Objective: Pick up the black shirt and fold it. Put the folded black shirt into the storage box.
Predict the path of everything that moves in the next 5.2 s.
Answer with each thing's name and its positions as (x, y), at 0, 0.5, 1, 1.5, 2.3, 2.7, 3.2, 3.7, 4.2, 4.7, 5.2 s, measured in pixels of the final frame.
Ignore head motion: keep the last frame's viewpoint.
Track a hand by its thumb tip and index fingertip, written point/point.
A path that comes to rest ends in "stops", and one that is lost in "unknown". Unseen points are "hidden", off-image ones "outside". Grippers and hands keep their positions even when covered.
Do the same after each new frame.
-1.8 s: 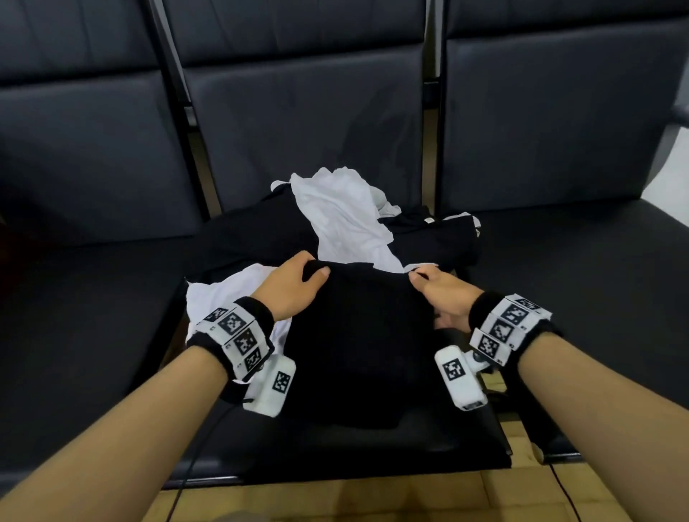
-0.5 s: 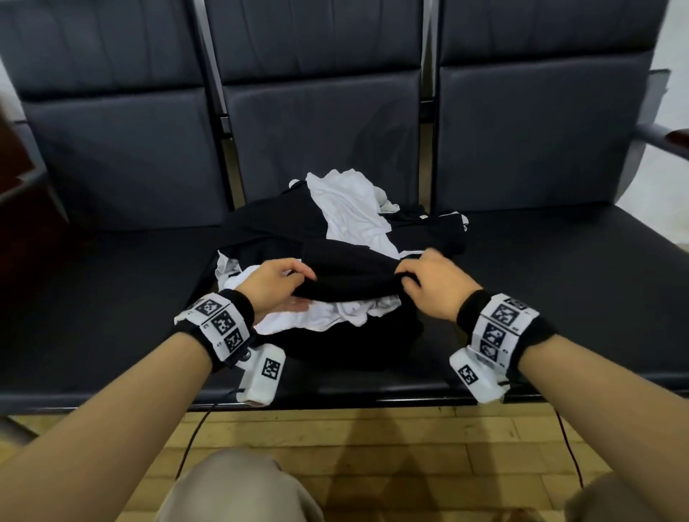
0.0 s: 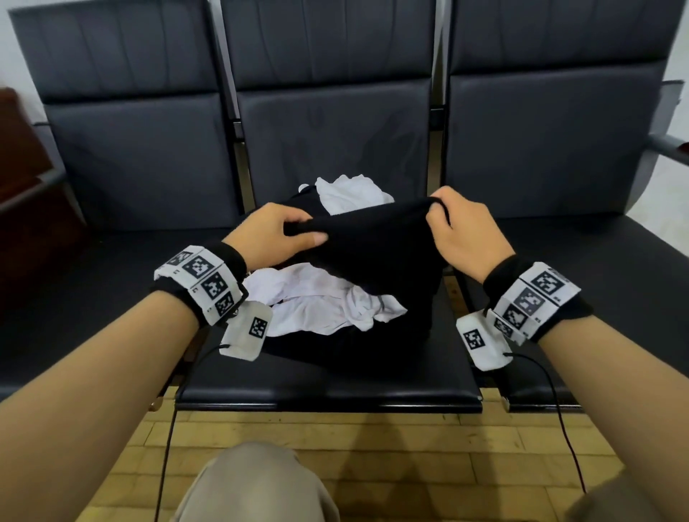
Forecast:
black shirt: (371, 248) (332, 256) (178, 329) outside outside outside outside outside hidden hidden hidden
white sleeveless shirt: (318, 301) (318, 301) (318, 301) (318, 301) (318, 301) (318, 301) (318, 301) (318, 301) (318, 301) (323, 284) (322, 255)
left hand: (324, 235)/(317, 241) (267, 188)/(282, 201) (38, 319)/(90, 316) outside outside outside outside (38, 462)/(60, 462) (256, 256)/(262, 257) (313, 284)/(305, 277) (286, 215)/(279, 239)
right hand: (433, 203)/(430, 216) (375, 214)/(389, 195) (191, 248)/(195, 236) outside outside outside outside (163, 354)/(170, 366) (343, 270)/(337, 265) (340, 283)/(340, 272) (357, 214)/(364, 225)

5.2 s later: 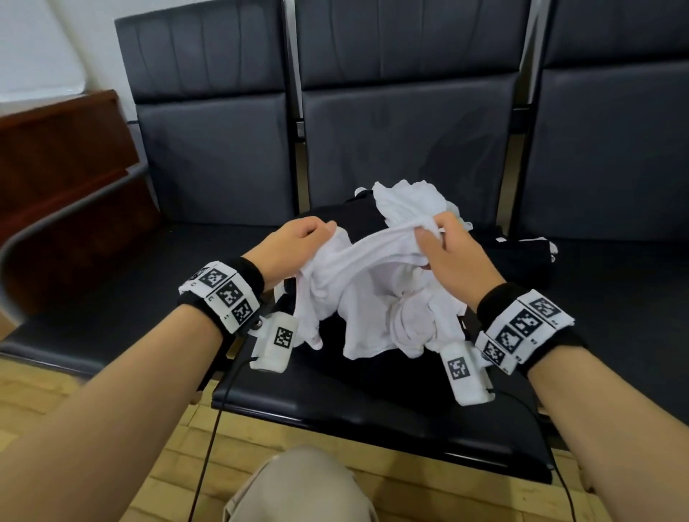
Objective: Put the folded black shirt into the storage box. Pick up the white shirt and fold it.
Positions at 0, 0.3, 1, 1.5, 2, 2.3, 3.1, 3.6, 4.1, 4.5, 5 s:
white sleeveless shirt: (371, 285) (367, 295) (326, 318) (313, 316) (284, 310) (264, 289) (284, 310) (306, 331) (327, 313) (329, 302) (273, 270)
left hand: (338, 223)/(327, 248) (348, 265)/(336, 248) (300, 267)/(305, 282) (254, 289)/(260, 302) (175, 254)/(195, 262) (116, 230)/(144, 243) (194, 231)/(197, 237) (290, 242)/(307, 255) (297, 338)/(307, 311) (259, 315)/(250, 327) (133, 208)/(178, 206)
right hand: (417, 227)/(423, 241) (424, 236)/(424, 236) (378, 231)/(359, 224) (324, 235)/(315, 225) (329, 263)/(332, 239) (341, 293)/(353, 297) (375, 278)/(378, 270) (277, 308)/(278, 282) (323, 217)/(328, 255) (350, 186)/(332, 198) (354, 134)/(331, 132)

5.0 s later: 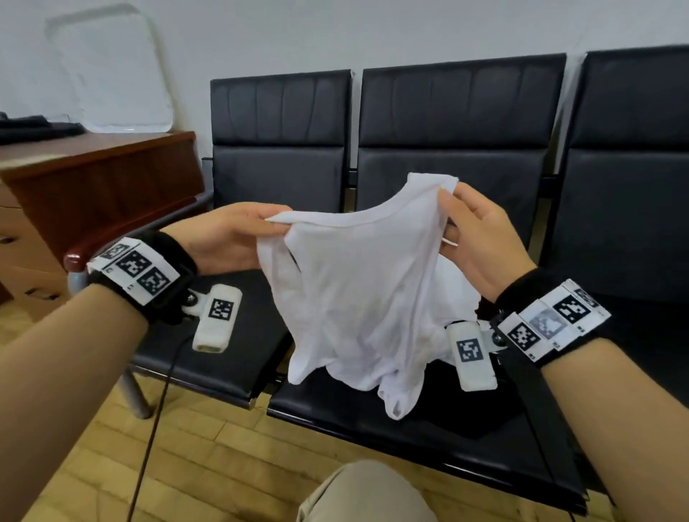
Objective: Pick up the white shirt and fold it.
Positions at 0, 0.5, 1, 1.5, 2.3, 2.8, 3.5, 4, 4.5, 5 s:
white sleeveless shirt: (361, 291) (380, 208) (445, 176) (494, 72) (545, 138) (527, 195) (531, 232) (525, 259) (520, 271) (560, 250)
left hand: (294, 235)/(309, 235) (269, 58)/(295, 51) (362, 54)/(376, 30) outside outside outside (532, 16)/(542, 14) (581, 2)/(586, 30) (553, 12)/(554, 36) outside
right hand: (441, 196)/(422, 192) (502, 42)/(487, 18) outside outside outside outside outside outside outside outside/(598, 33)

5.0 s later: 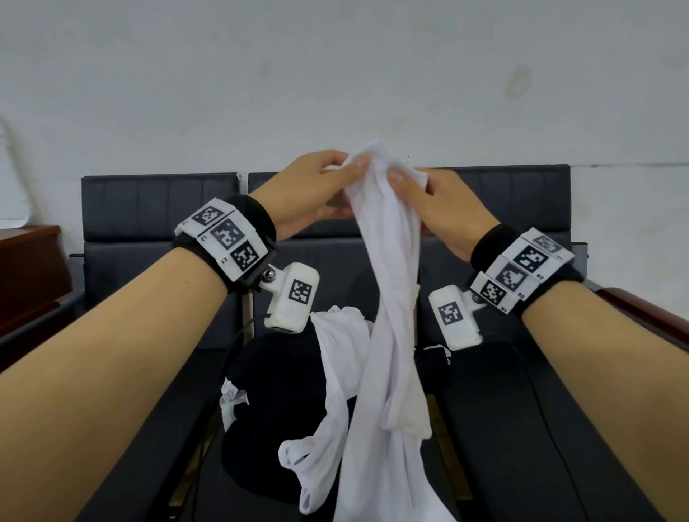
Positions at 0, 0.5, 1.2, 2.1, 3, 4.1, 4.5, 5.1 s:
white sleeveless shirt: (393, 355) (413, 345) (400, 356) (418, 363) (430, 369) (396, 384) (376, 373) (384, 386)
left hand: (365, 163)/(368, 177) (402, 261)/(410, 255) (366, 317)/(375, 294) (433, 379)/(406, 375) (443, 382)/(434, 390) (361, 272)/(392, 266) (358, 277)/(382, 275) (341, 284)/(350, 284)
right hand: (389, 170)/(389, 204) (400, 146)/(399, 176) (424, 130)/(427, 158) (429, 142)/(429, 169) (443, 151)/(445, 173) (429, 330)/(428, 364) (428, 314)/(392, 356) (444, 274)/(426, 279)

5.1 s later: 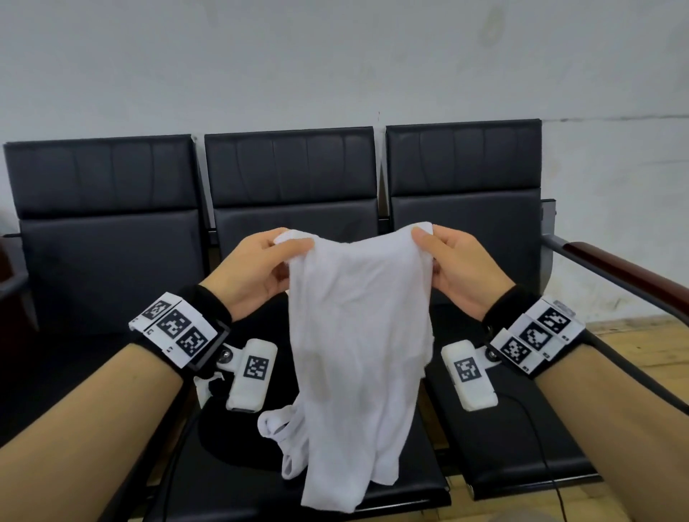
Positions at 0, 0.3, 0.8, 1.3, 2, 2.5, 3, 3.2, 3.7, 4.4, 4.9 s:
white sleeveless shirt: (358, 350) (356, 344) (367, 332) (355, 323) (333, 244) (335, 419) (339, 388) (342, 398) (345, 402) (337, 391) (333, 399)
left hand: (308, 246)/(318, 246) (298, 243)/(305, 221) (301, 258)/(317, 241) (295, 235)/(299, 230) (288, 174)/(300, 176) (299, 386)/(301, 391) (307, 338)/(307, 339) (316, 349)/(312, 354) (331, 360)/(323, 365) (303, 350)/(298, 361) (296, 364)/(277, 367)
right hand: (417, 231)/(399, 237) (407, 216)/(390, 210) (404, 219)/(400, 211) (410, 204)/(407, 209) (401, 155)/(400, 172) (380, 366)/(384, 376) (382, 339)/(383, 347) (373, 352)/(377, 360) (370, 366)/(376, 369) (369, 347)/(373, 349) (363, 357)/(378, 363)

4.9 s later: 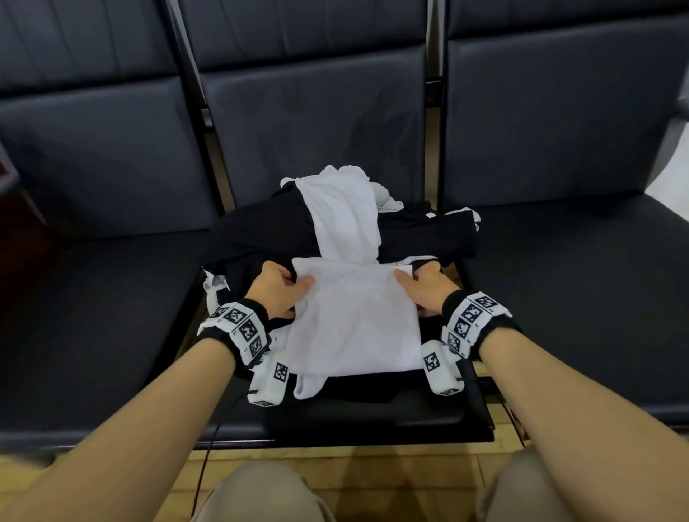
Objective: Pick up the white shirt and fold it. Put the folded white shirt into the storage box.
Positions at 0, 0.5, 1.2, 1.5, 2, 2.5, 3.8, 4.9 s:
white sleeveless shirt: (355, 320) (356, 313) (301, 316) (120, 400) outside outside outside hidden
white sleeveless shirt: (342, 217) (342, 217) (342, 217) (342, 217) (342, 217) (342, 217) (342, 217) (341, 236)
left hand: (312, 277)/(290, 279) (317, 274)/(311, 282) (259, 287)/(265, 290) (94, 368)/(102, 333) outside outside (62, 467)/(77, 450) (340, 265)/(330, 286)
right hand: (395, 270)/(414, 276) (392, 283)/(390, 278) (357, 260)/(358, 227) (214, 296)/(189, 302) outside outside (172, 350)/(173, 365) (333, 273)/(331, 284)

